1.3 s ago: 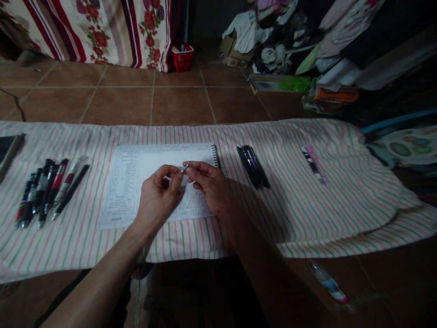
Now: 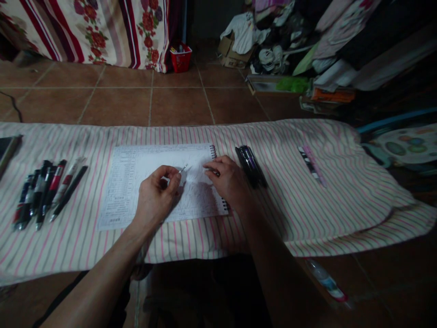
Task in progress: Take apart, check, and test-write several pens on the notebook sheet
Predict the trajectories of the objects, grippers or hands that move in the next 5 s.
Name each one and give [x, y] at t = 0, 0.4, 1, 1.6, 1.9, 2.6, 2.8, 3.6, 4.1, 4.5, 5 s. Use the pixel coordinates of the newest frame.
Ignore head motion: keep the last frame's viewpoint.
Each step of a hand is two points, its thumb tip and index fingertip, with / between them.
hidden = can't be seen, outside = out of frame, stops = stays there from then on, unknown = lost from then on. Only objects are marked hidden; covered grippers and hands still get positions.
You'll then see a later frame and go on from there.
small white pen tip cone: [207, 169] [204, 167] [198, 163] [197, 163] [198, 161] [202, 160] [199, 161] [195, 164] stops
right hand: [207, 171]/[201, 167] [206, 162]/[202, 156] [202, 161]/[199, 157] [199, 162]/[198, 158] [200, 164]/[202, 159] [203, 159]/[204, 153] [200, 161]/[200, 156] [195, 165]/[195, 158] stops

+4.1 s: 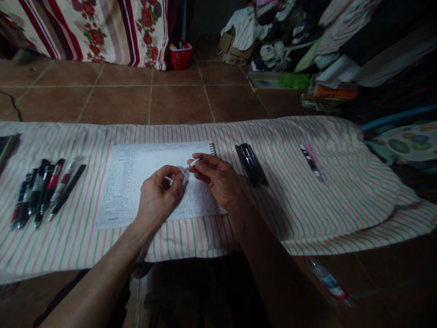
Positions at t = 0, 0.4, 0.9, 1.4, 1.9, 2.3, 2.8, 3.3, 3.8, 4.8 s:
small white pen tip cone: [194, 162] [193, 162] [193, 163] [191, 165] [188, 167] [187, 169] [187, 169] stops
right hand: [194, 162]/[194, 156] [195, 161]/[195, 157] [194, 162]/[194, 157] [192, 164]/[192, 159] [188, 167]/[187, 162] [187, 168]/[186, 163] [186, 169]/[185, 164] [185, 169]/[186, 165] [187, 169]/[187, 165] [185, 169]/[187, 168]

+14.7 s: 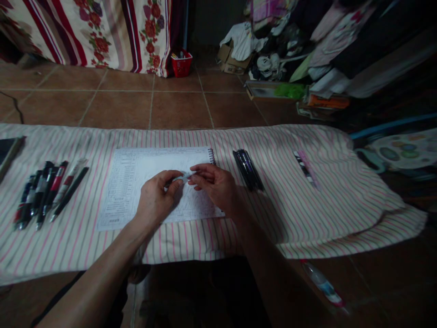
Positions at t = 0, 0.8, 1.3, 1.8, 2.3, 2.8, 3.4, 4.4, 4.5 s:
light blue pen: [175, 179] [175, 180] [175, 180] [175, 181] [176, 182] [175, 185] [171, 185] [163, 191] [161, 192]
small white pen tip cone: [192, 174] [191, 175] [191, 175] [191, 175] [190, 178] [190, 182] [189, 182] [188, 191] [187, 192]
left hand: [180, 181]/[182, 177] [180, 181]/[182, 177] [179, 181]/[182, 177] [180, 182]/[182, 178] [180, 182]/[183, 180] [181, 184]/[181, 186] [181, 185]/[185, 176] [178, 193]/[185, 190] [179, 194]/[185, 190]
right hand: [191, 176]/[190, 171] [192, 175]/[192, 168] [191, 175]/[192, 169] [192, 175]/[191, 172] [191, 177]/[191, 176] [192, 181]/[189, 181] [191, 183]/[188, 181] [191, 189]/[190, 199] [191, 189]/[191, 201]

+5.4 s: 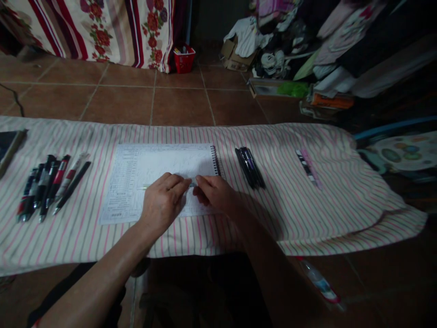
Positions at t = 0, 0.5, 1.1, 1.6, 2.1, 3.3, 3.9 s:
light blue pen: [169, 187] [175, 186] [174, 187] [170, 189] [167, 191] [178, 187] [180, 188]
right hand: [195, 176]/[196, 196] [195, 174]/[195, 180] [195, 183]/[193, 182] [194, 185]/[192, 187] [195, 183]/[195, 196] [199, 177]/[196, 179] [198, 185]/[195, 181]

